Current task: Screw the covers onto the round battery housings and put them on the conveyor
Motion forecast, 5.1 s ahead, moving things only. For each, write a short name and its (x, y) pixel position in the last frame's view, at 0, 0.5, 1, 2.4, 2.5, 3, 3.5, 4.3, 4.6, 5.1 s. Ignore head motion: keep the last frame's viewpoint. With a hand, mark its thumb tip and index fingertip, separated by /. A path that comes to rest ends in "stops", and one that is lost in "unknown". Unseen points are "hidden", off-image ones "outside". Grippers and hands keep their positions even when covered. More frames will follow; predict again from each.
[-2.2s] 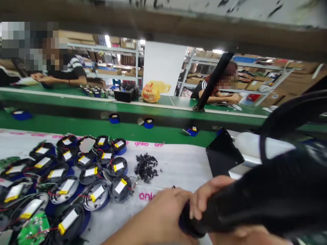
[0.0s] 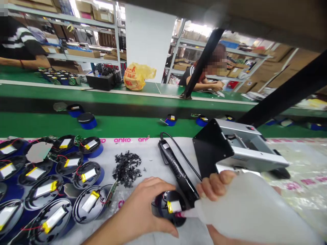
white squeeze bottle: (255, 211) (262, 228) outside (254, 137) stops
round blue battery housing: (171, 208) (175, 205) (190, 221) (222, 228) (228, 234) (218, 238) (176, 200) (172, 195) (175, 198) (176, 208)
left hand: (183, 241)/(179, 194) (177, 240)/(178, 191) (169, 217)/(172, 198) (140, 162)/(143, 157) (138, 165)/(143, 161) (135, 168)/(146, 166) (158, 171)/(156, 179) (154, 170)/(150, 189) (153, 173)/(156, 189) (175, 226)/(171, 177)
right hand: (281, 189)/(231, 184) (323, 222)/(244, 203) (305, 119)/(292, 110) (174, 191)/(161, 182) (174, 190)/(160, 182) (172, 193)/(157, 186) (169, 199)/(158, 177) (166, 198)/(155, 178) (168, 195)/(157, 176) (187, 205)/(170, 185)

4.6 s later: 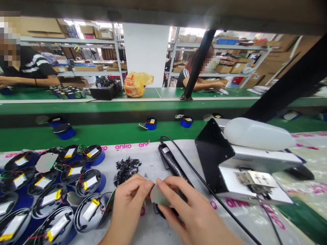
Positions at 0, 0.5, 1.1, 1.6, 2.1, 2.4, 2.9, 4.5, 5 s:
left hand: (150, 179)/(155, 195) (177, 236)/(172, 183) (170, 201)/(170, 186) (170, 194)/(170, 188) (171, 200)/(170, 189) (160, 188)/(168, 185) (165, 192)/(168, 185) unknown
right hand: (167, 202)/(155, 181) (188, 212)/(168, 191) (186, 218)/(175, 197) (186, 224)/(168, 205) (175, 210)/(162, 194) (169, 212)/(157, 202) (170, 209)/(160, 200) outside (310, 174)/(312, 166)

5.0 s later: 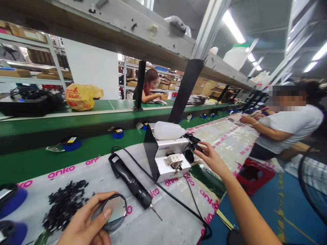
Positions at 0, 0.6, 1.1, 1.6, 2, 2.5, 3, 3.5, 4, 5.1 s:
black electric screwdriver: (131, 181) (131, 181) (131, 181) (131, 181) (131, 181) (131, 181) (128, 174) (246, 161) (208, 133) (144, 202)
round blue battery housing: (112, 212) (115, 217) (113, 219) (108, 220) (110, 218) (107, 221) (118, 219) (118, 226) (118, 226) (115, 227)
round black cover: (189, 156) (151, 215) (137, 213) (121, 213) (122, 215) (122, 216) (123, 219) (119, 226) (120, 227) (125, 226)
left hand: (119, 205)/(116, 196) (118, 212)/(114, 205) (118, 213)/(113, 206) (105, 213)/(112, 204) (108, 212)/(112, 203) (97, 233)/(112, 201) (120, 211)/(122, 209) (122, 214)/(123, 208) (123, 214)/(123, 208) (119, 220)/(125, 212)
right hand: (198, 147)/(199, 143) (152, 231)/(149, 235) (130, 228)/(123, 209) (117, 237)/(104, 204) (120, 236)/(105, 207) (119, 236)/(103, 209) (132, 189)/(128, 174) (241, 173)/(211, 140) (224, 140)/(189, 136) (140, 190)/(126, 168)

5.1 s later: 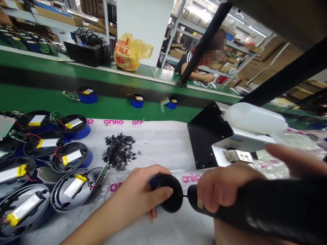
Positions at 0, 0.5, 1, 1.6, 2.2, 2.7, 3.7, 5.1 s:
black electric screwdriver: (266, 208) (272, 200) (276, 194) outside hidden hidden hidden hidden
round blue battery housing: (166, 192) (167, 191) (170, 195) (165, 199) (170, 202) (171, 206) (179, 207) (175, 204)
round black cover: (169, 193) (170, 192) (170, 197) (167, 199) (172, 202) (175, 206) (180, 206) (177, 204)
left hand: (173, 189)/(175, 183) (174, 187)/(174, 182) (184, 194)/(170, 184) (172, 220)/(174, 176) (183, 242)/(182, 189) outside/(193, 209) (173, 184)/(175, 182) (186, 236)/(180, 170)

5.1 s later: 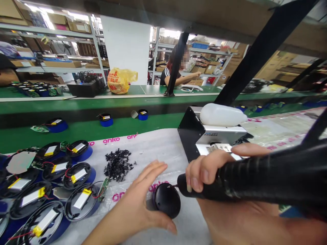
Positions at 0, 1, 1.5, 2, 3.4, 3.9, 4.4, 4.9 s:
black electric screwdriver: hidden hidden hidden (232, 162) (302, 102) (249, 139) (200, 140) (194, 140)
round blue battery housing: (166, 201) (163, 205) (165, 204) (162, 202) (175, 194) (163, 193) (159, 194) (159, 194)
round black cover: (168, 201) (165, 206) (166, 205) (165, 201) (176, 194) (167, 192) (161, 193) (161, 194)
left hand: (177, 227)/(168, 171) (171, 196)/(179, 200) (170, 193)/(177, 196) (183, 241)/(174, 184) (172, 205)/(170, 174) (178, 218)/(174, 178) (178, 221)/(172, 184) (178, 223)/(173, 182)

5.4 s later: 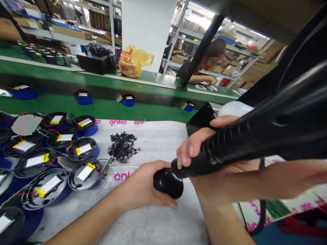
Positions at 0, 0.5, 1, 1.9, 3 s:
black electric screwdriver: (255, 133) (256, 128) (236, 135) hidden (167, 133)
round blue battery housing: (167, 184) (168, 185) (168, 186) (120, 144) (31, 65)
round blue battery housing: (83, 97) (83, 97) (83, 97) (83, 97) (162, 145)
round black cover: (170, 184) (171, 185) (171, 187) (123, 142) (28, 57)
left hand: (181, 214)/(180, 174) (182, 214)/(180, 177) (180, 210)/(178, 185) (129, 154)/(132, 128) (143, 151)/(158, 132)

